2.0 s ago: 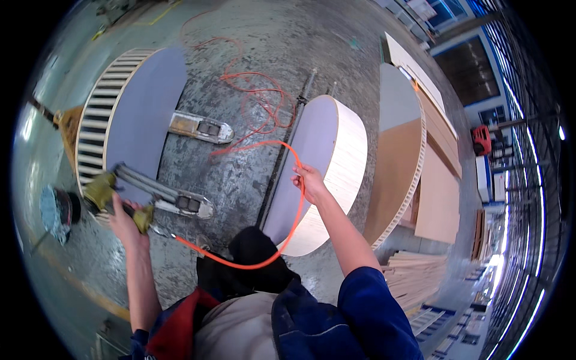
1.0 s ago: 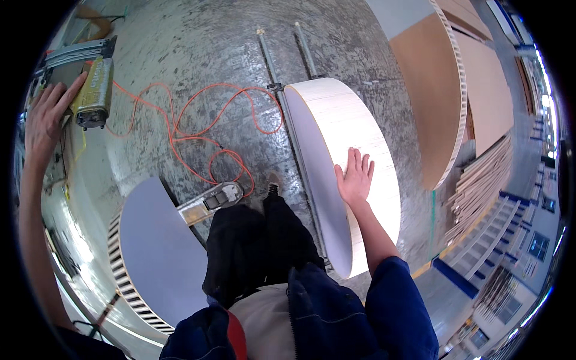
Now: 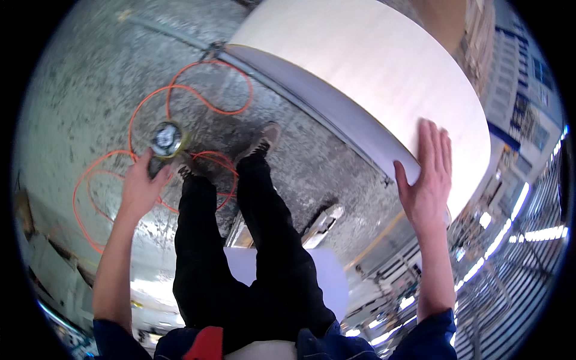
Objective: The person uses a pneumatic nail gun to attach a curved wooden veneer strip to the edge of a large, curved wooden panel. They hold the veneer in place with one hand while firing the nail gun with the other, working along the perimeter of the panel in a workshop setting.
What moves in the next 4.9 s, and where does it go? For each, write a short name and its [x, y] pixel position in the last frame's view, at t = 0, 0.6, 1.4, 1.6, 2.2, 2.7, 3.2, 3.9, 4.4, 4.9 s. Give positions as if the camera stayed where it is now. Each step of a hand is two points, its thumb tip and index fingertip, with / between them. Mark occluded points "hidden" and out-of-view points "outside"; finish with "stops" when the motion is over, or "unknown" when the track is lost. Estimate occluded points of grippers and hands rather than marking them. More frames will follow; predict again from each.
yellow-green pneumatic nail gun: [167, 145] [250, 132] [474, 248] [466, 257] [464, 236] [466, 231] [473, 234] [466, 224] stops
orange air hose: [131, 148] [286, 194] [446, 262] [432, 278] [404, 272] [403, 270] [394, 272] [388, 269] [382, 265] [371, 273]
left hand: [167, 167]/[155, 150] [233, 190]/[212, 136] [480, 274]/[478, 257] [476, 278]/[473, 266] [478, 264]/[476, 251] [480, 258]/[478, 244] [486, 254]/[484, 239] [484, 249]/[480, 233] stops
right hand: [406, 162]/[425, 120] [432, 189]/[462, 182] [443, 197]/[457, 205] [446, 205]/[457, 213] [447, 205]/[457, 215] [446, 205]/[456, 215] [446, 204]/[456, 216] [446, 201]/[456, 211] stops

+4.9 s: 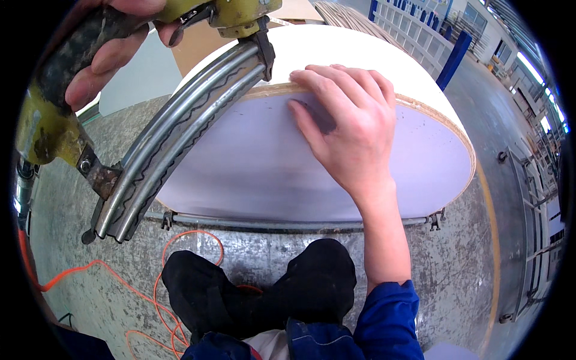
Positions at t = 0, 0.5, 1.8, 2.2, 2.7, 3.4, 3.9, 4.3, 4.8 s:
yellow-green pneumatic nail gun: [162, 67] [123, 94] [110, 128] [105, 120] [108, 125] [105, 128] [94, 139] [102, 145] [96, 148]
orange air hose: [126, 283] [110, 291] [109, 278] [85, 237] [80, 230] [74, 236] [79, 238] [82, 244] [84, 242]
left hand: [135, 7]/[135, 43] [109, 33]/[115, 65] [88, 74]/[98, 99] [83, 108]/[96, 110] [94, 107]/[102, 117] [95, 106]/[95, 122] [84, 125]/[88, 132] [93, 130]/[99, 138] [85, 137]/[103, 141]
right hand: [303, 102]/[303, 79] [266, 97]/[260, 84] [231, 108]/[222, 98] [233, 110]/[228, 103] [239, 102]/[231, 98] [245, 100]/[234, 96] [248, 99]/[237, 94] stops

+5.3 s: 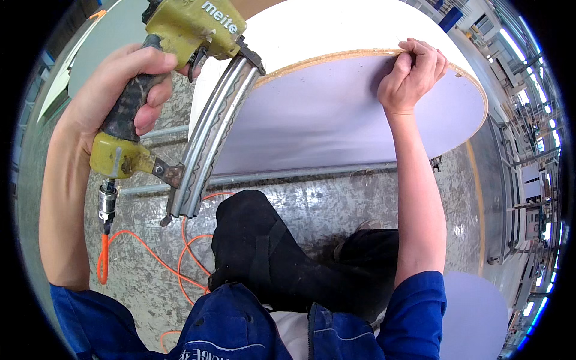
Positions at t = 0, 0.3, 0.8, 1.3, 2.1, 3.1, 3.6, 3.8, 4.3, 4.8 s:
yellow-green pneumatic nail gun: [184, 81] [181, 79] [164, 108] [155, 110] [141, 134] [143, 149] [150, 153] [147, 157] [154, 162] [153, 163]
left hand: [172, 56]/[167, 83] [173, 50]/[167, 81] [148, 88]/[167, 98] [138, 99]/[156, 106] [128, 122]/[148, 126] [131, 137]/[150, 140] [141, 144]/[156, 147] [135, 150]/[152, 151] [144, 154]/[160, 155] [141, 156]/[157, 157]
right hand: [408, 52]/[401, 45] [408, 51]/[402, 45] [409, 52]/[404, 44] [409, 51]/[404, 43] [413, 52]/[408, 43] [418, 52]/[414, 42] [418, 52]/[415, 42] [419, 52]/[417, 42] stops

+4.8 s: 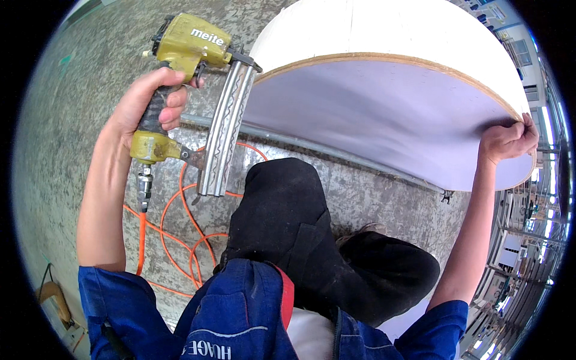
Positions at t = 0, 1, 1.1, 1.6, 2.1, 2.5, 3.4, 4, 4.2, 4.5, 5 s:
yellow-green pneumatic nail gun: [191, 86] [176, 99] [179, 100] [191, 107] [185, 108] [188, 109] [190, 110] [191, 115] [190, 115] [185, 119] [191, 120]
orange air hose: [163, 232] [160, 225] [159, 222] [154, 217] [153, 216] [154, 218] [157, 218] [158, 219] [158, 220] [167, 224] [164, 224]
left hand: [179, 71]/[199, 80] [167, 86]/[187, 89] [169, 89]/[189, 91] [181, 90]/[202, 95] [174, 93]/[193, 99] [179, 99]/[197, 104] [177, 99]/[194, 104] [180, 105]/[198, 108] [179, 106]/[195, 110] [176, 111]/[192, 112] [181, 112]/[197, 114]
right hand: [522, 124]/[522, 113] [524, 125]/[525, 114] [527, 128]/[529, 116] [532, 135]/[536, 124] [533, 134]/[535, 125] [534, 135]/[536, 125] [531, 133]/[534, 122] [536, 138]/[542, 129] stops

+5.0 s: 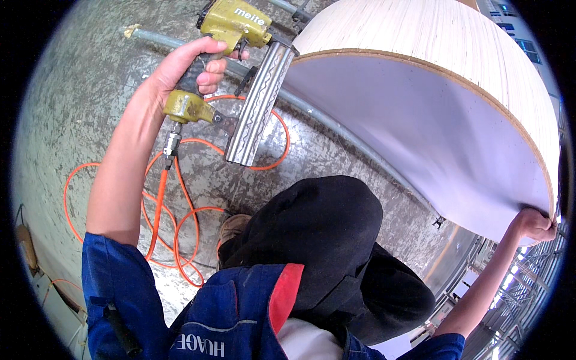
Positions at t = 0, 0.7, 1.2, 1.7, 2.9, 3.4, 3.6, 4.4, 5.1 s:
yellow-green pneumatic nail gun: [234, 61] [233, 57] [224, 55] [216, 69] [232, 65] [231, 70] [230, 70] [229, 75] [230, 75]
orange air hose: [159, 203] [156, 195] [157, 192] [167, 199] [162, 182] [171, 188] [169, 188] [175, 192] [171, 192]
left hand: [225, 45]/[245, 56] [226, 41]/[245, 54] [214, 39]/[232, 49] [220, 57]/[217, 65] [227, 46]/[238, 61] [227, 55]/[240, 67] [227, 56]/[239, 68] stops

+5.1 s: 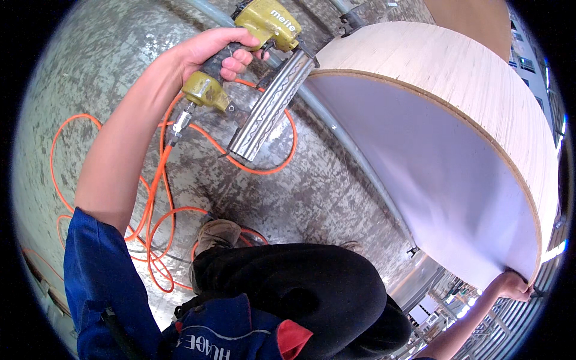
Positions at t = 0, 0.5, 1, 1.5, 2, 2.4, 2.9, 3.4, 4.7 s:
yellow-green pneumatic nail gun: [257, 59] [256, 63] [258, 63] [227, 81] [267, 128] [297, 163] [326, 199] [332, 317] [489, 341]
orange air hose: [153, 193] [154, 193] [155, 190] [156, 201] [159, 130] [220, 90] [300, 139] [368, 278] [482, 341]
left hand: [259, 39]/[266, 57] [260, 44]/[266, 59] [262, 44]/[267, 59] [232, 82]/[233, 92] [230, 179]/[225, 167] [234, 167]/[226, 154] [316, 224]/[308, 199] [328, 341]/[317, 336] [483, 345]/[480, 347]
right hand: [526, 285]/[529, 277] [525, 283]/[527, 276] [526, 283]/[530, 276] [523, 288]/[525, 281] [520, 277]/[527, 279] [502, 282]/[510, 293] [495, 286]/[503, 284] [504, 280]/[510, 272] [489, 286]/[505, 273]

